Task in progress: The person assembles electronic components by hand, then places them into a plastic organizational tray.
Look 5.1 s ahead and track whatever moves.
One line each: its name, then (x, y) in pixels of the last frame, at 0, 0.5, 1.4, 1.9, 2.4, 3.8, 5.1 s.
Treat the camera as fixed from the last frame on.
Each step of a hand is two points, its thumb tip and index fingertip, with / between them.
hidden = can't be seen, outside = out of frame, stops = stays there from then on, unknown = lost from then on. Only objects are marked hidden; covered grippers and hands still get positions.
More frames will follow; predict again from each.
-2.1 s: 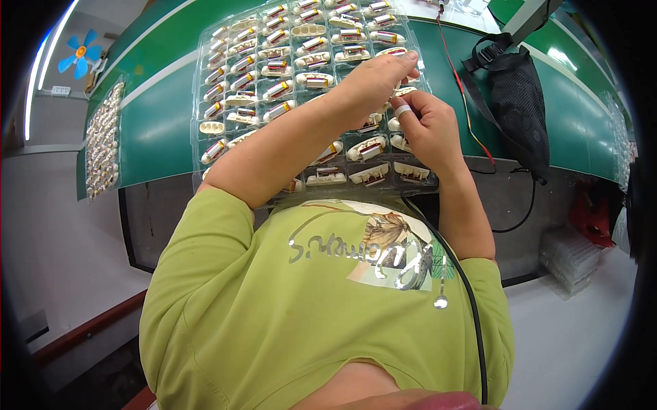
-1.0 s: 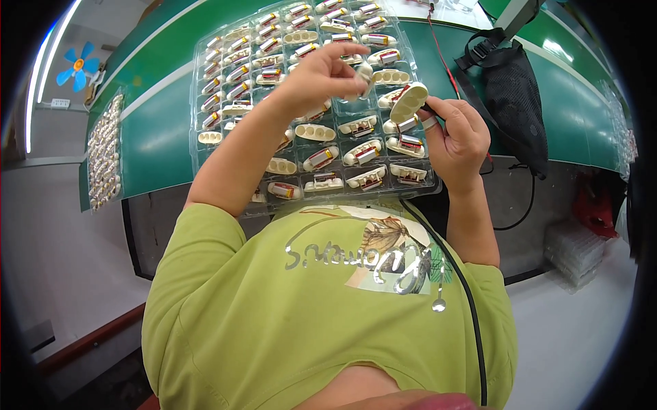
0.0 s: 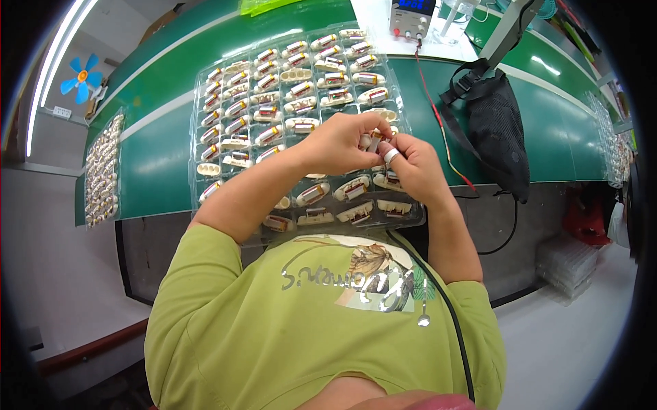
white module with battery: (374, 141) (345, 116) hidden hidden hidden hidden (343, 118)
white module with battery: hidden hidden (375, 140) (390, 126) (393, 142) (343, 119) (346, 142)
white module with battery: (349, 162) (349, 162) (349, 162) (349, 162) (360, 143) hidden hidden
left hand: (381, 160)/(387, 139) (342, 119)/(341, 105) (373, 97)/(391, 126) (378, 91)/(381, 105) (352, 151)/(350, 139) (343, 129)/(345, 106) (408, 122)/(407, 146)
right hand: (386, 147)/(387, 154) (404, 136)/(404, 150) (376, 158)/(381, 162) (402, 136)/(394, 141) (409, 150)/(411, 142) (411, 147)/(411, 162) (385, 171)/(386, 172)

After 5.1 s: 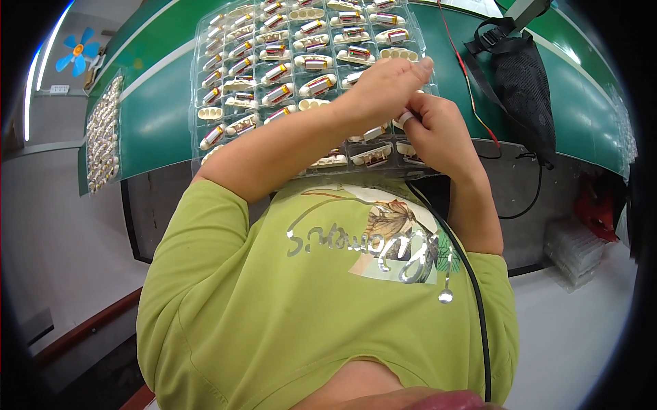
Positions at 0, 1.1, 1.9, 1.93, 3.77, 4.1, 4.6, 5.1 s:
white module with battery: hidden (440, 75) (409, 89) (408, 88) hidden hidden (358, 101) (358, 101)
white module with battery: (368, 133) (376, 124) (373, 85) (372, 82) (393, 105) (401, 86) (427, 95) (407, 128)
left hand: (427, 61)/(426, 89) (381, 128)/(369, 114) (365, 84)/(393, 67) (365, 82)/(398, 67) (400, 67)/(416, 88) (412, 132)/(397, 74) (351, 177)/(381, 144) (404, 156)/(417, 116)
right hand: (401, 113)/(402, 114) (441, 94)/(441, 94) (427, 93)/(416, 104) (427, 92)/(415, 103) (400, 114)/(402, 120) (414, 99)/(413, 103) (442, 113)/(448, 107) (424, 136)/(422, 149)

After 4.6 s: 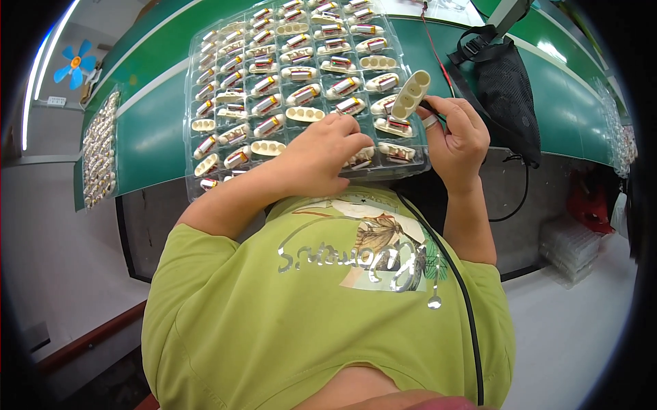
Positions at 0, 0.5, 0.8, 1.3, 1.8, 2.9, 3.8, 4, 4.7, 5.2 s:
white module with battery: (411, 94) (394, 129) (386, 142) (353, 110) (355, 123) stops
white module with battery: (359, 157) (359, 157) (359, 157) (359, 157) (363, 154) (377, 148) (425, 126) (432, 138) (395, 136) (381, 138)
white module with battery: (319, 163) (319, 163) (319, 163) (319, 163) (319, 163) (319, 163) (319, 163) (317, 164) (317, 155) (310, 131)
left hand: (343, 179)/(370, 145) (392, 153)/(402, 113) (387, 166)/(396, 136) (348, 122)/(345, 107) (355, 160)/(353, 147) (373, 142)/(384, 123) (341, 143)/(342, 131) (316, 156)/(317, 145) (310, 150)/(311, 147) (337, 146)/(349, 104)
right hand: (425, 108)/(431, 102) (410, 132)/(409, 146) (398, 154)/(404, 156) (428, 149)/(428, 166) (412, 149)/(413, 166) (394, 155)/(396, 164) (434, 147)/(431, 148) (435, 146)/(441, 138) (413, 141)/(411, 148) (393, 140)/(394, 151)

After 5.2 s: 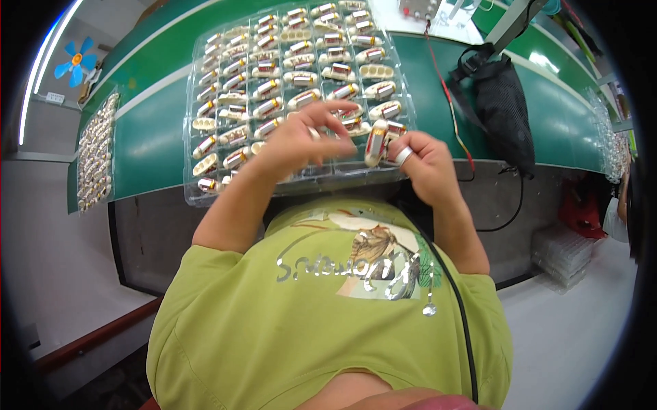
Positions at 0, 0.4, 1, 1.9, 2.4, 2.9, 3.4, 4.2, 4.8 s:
white module with battery: (381, 142) (338, 125) (351, 162) stops
white module with battery: (313, 134) (316, 140) (319, 147) (350, 144) (371, 121) (382, 140) (384, 135) (363, 145) (314, 165)
white module with battery: (316, 142) (316, 142) (316, 142) (316, 142) (316, 142) (314, 141) (303, 116) (348, 148) hidden
left hand: (338, 150)/(350, 110) (348, 136)/(349, 111) (334, 130)/(349, 118) (344, 95)/(372, 120) (377, 115)/(383, 129) (317, 140)/(310, 130) (307, 128)/(303, 112) (373, 166)/(378, 134) (310, 166)/(316, 150)
right hand: (392, 145)/(393, 157) (418, 149)/(414, 161) (412, 149)/(411, 169) (368, 154)/(370, 164) (367, 158)/(369, 163) (392, 153)/(395, 147) (392, 150)/(395, 150) (374, 158)/(383, 167) (396, 146)/(398, 166)

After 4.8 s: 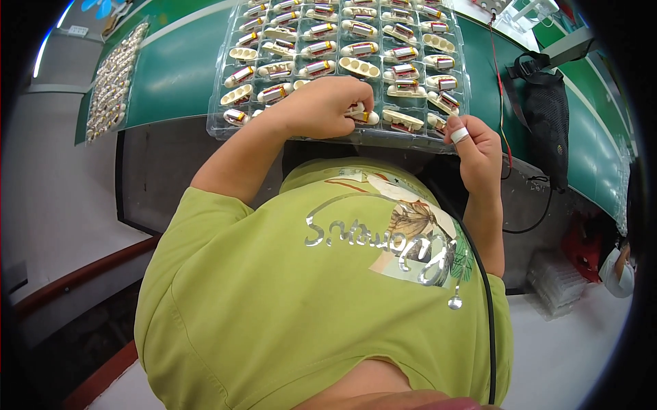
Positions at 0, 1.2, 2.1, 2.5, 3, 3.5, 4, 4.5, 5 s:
white module with battery: hidden (442, 106) (432, 111) (420, 119) (363, 84) (360, 93) stops
white module with battery: (359, 68) (359, 68) (359, 68) (359, 68) (359, 68) (361, 68) (410, 76) (419, 86) (421, 96)
left hand: (355, 117)/(365, 102) (448, 121)/(441, 98) (423, 137)/(442, 101) (417, 141)/(427, 114) (357, 86)/(358, 74) (355, 78)/(362, 71) (399, 71)/(408, 56) (411, 82)/(419, 72) (416, 97)/(422, 88)
right hand: (451, 118)/(448, 139) (421, 126)/(419, 128) (442, 117)/(443, 129) (425, 129)/(431, 138) (452, 113)/(451, 128) (443, 114)/(444, 130) (440, 103)/(434, 114) (433, 100)/(430, 108) (425, 107)/(428, 117)

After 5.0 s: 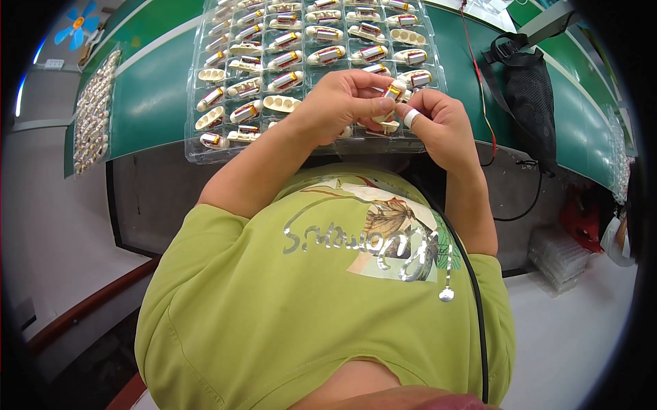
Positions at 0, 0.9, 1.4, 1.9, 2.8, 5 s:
white module with battery: (392, 98) (412, 99) (400, 92) (350, 51) (336, 72) (336, 72)
white module with battery: (325, 55) (333, 34) (372, 90) (375, 93) (380, 98) (447, 82)
left hand: (389, 98)/(395, 87) (328, 48)/(321, 43) (390, 106)/(406, 79) (360, 73)/(359, 48) (387, 51)/(409, 76) (369, 73)/(369, 41)
right hand: (400, 106)/(405, 116) (415, 113)/(426, 111) (411, 101)/(409, 110) (429, 106)/(423, 115) (390, 108)/(388, 119) (468, 97)/(472, 89)

